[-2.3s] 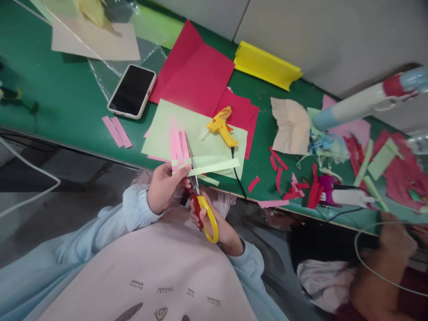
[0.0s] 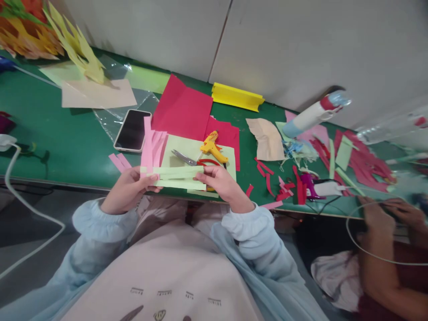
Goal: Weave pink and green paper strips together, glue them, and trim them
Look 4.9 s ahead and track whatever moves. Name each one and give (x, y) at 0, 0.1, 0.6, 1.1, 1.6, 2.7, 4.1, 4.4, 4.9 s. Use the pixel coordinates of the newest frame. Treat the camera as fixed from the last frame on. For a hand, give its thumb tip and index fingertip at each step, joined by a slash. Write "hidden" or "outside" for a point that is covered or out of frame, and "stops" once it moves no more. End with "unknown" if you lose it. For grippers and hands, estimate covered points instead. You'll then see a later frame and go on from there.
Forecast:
woven pink and green paper strips: (155, 170) (156, 171) (162, 170) (162, 166) (173, 174) (179, 177) (206, 183) (205, 187) (199, 188)
short green paper strip: (201, 193) (201, 193) (201, 193) (201, 193) (201, 193) (198, 197) hidden hidden (272, 189)
left hand: (160, 177)/(159, 177) (161, 177)/(161, 176) (166, 175)/(163, 175) (165, 171)/(163, 173) (178, 178)/(174, 181) (182, 181)/(177, 184) (208, 190)/(207, 187) (205, 193)/(204, 194) (199, 191)/(198, 194)
right hand: (192, 175)/(195, 181) (193, 175)/(196, 180) (199, 178)/(203, 184) (211, 188)/(213, 197) (216, 193)/(217, 195) (206, 200)/(209, 204) (234, 171)/(227, 164) (214, 173)/(208, 169) (215, 168)/(215, 173)

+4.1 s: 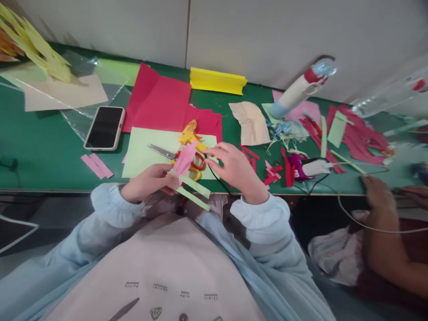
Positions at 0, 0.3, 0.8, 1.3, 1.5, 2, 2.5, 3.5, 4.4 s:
woven pink and green paper strips: (181, 175) (180, 179) (173, 180) (160, 172) (149, 167) (134, 164) (145, 172) (154, 181) (149, 180)
left hand: (181, 182)/(183, 179) (178, 185)/(180, 186) (173, 184)/(173, 187) (159, 178)/(156, 178) (154, 170)/(151, 172) (142, 169)/(139, 168) (148, 173)/(146, 175) (157, 184)/(155, 187) (151, 183)/(144, 187)
right hand: (208, 160)/(203, 153) (189, 164)/(184, 160) (189, 159)/(190, 163) (208, 157)/(211, 162) (208, 163)/(211, 167) (223, 177)/(225, 181) (189, 185)/(193, 188) (167, 180)/(171, 177) (190, 196)/(192, 196)

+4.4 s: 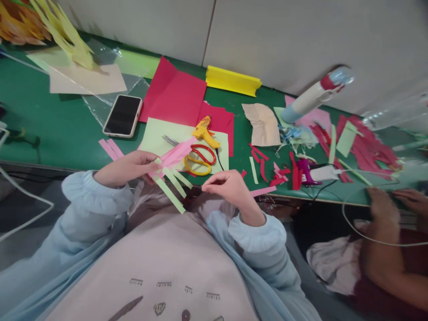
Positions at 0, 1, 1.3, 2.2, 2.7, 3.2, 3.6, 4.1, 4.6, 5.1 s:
woven pink and green paper strips: (165, 168) (171, 173) (170, 171) (172, 172) (178, 170) (179, 169) (178, 169) (176, 172) (172, 169) (158, 165)
left hand: (168, 170)/(159, 174) (175, 181)/(175, 176) (175, 180)/(180, 161) (172, 168)/(167, 177) (180, 179)/(183, 165) (175, 171)/(175, 175) (177, 174)/(174, 180) (177, 175)/(170, 178) (177, 174)/(175, 175) (164, 164)/(161, 168)
right hand: (202, 187)/(204, 188) (173, 181)/(181, 184) (175, 181)/(184, 192) (187, 186)/(191, 191) (179, 175)/(179, 169) (179, 172)/(181, 166) (179, 172)/(183, 167) (186, 167)/(191, 173) (189, 164)/(192, 167) (201, 160)/(201, 163)

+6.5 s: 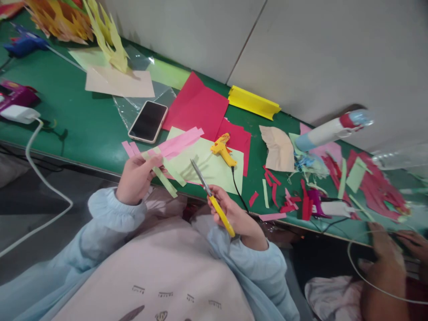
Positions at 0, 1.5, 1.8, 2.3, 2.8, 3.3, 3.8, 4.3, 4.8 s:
woven pink and green paper strips: (159, 156) (176, 167) (176, 167) (180, 166) stops
red and yellow scissors: (210, 194) (204, 198) (204, 198) (204, 196) (202, 196) (199, 195) stops
left hand: (165, 157)/(162, 162) (182, 159)/(179, 167) (183, 159)/(178, 168) (185, 164)/(181, 169) (191, 165)/(184, 173) (189, 166)/(185, 173) (190, 165)/(186, 173) (192, 166)/(188, 171) (189, 166)/(190, 166)
right hand: (209, 216)/(206, 189) (199, 214)/(203, 189) (199, 212)/(202, 188) (197, 211)/(200, 188) (197, 212)/(194, 193) (192, 210)/(191, 191) (192, 212)/(191, 193) (191, 214)/(191, 195) (190, 215)/(189, 197)

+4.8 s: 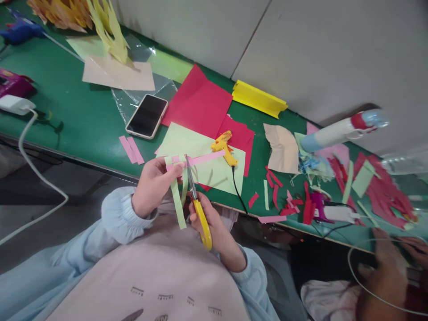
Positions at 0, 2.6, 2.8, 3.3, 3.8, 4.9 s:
woven pink and green paper strips: (178, 165) (179, 163) (172, 158) (157, 155) (161, 163) (179, 170)
red and yellow scissors: (195, 197) (211, 184) (217, 176) (209, 151) (195, 134) (192, 133)
left hand: (186, 164)/(187, 164) (185, 162)/(182, 169) (179, 156)/(177, 163) (164, 157)/(161, 162) (161, 166)/(163, 166) (187, 177)/(178, 159)
right hand: (186, 215)/(186, 197) (203, 194)/(208, 179) (214, 187)/(221, 173) (208, 163)/(213, 148) (195, 138)/(202, 134) (182, 174)/(192, 179)

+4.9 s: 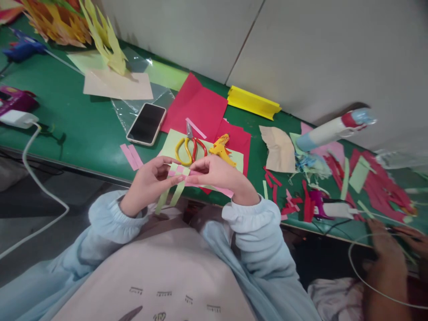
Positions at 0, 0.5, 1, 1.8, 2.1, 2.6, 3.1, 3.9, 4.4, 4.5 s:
woven pink and green paper strips: (180, 175) (183, 174) (185, 174) (188, 178) (185, 176) (181, 184) (167, 183) (146, 178) (174, 153) (174, 155)
red and yellow scissors: (191, 138) (191, 138) (191, 138) (191, 138) (191, 138) (191, 138) (191, 138) (190, 139) (227, 144) (238, 145)
left hand: (188, 182)/(179, 164) (187, 185)/(177, 191) (189, 183)/(179, 189) (192, 182)/(188, 181) (191, 180)/(185, 181) (190, 185)/(183, 188) (174, 183)/(170, 186) (153, 173)/(151, 178) (172, 153)/(170, 157) (175, 154)/(172, 158)
right hand: (183, 179)/(193, 183) (191, 176)/(194, 179) (191, 174)/(193, 178) (195, 185)/(200, 189) (207, 181)/(210, 187) (209, 192)/(209, 197) (217, 171)/(216, 171) (191, 150)/(196, 137) unknown

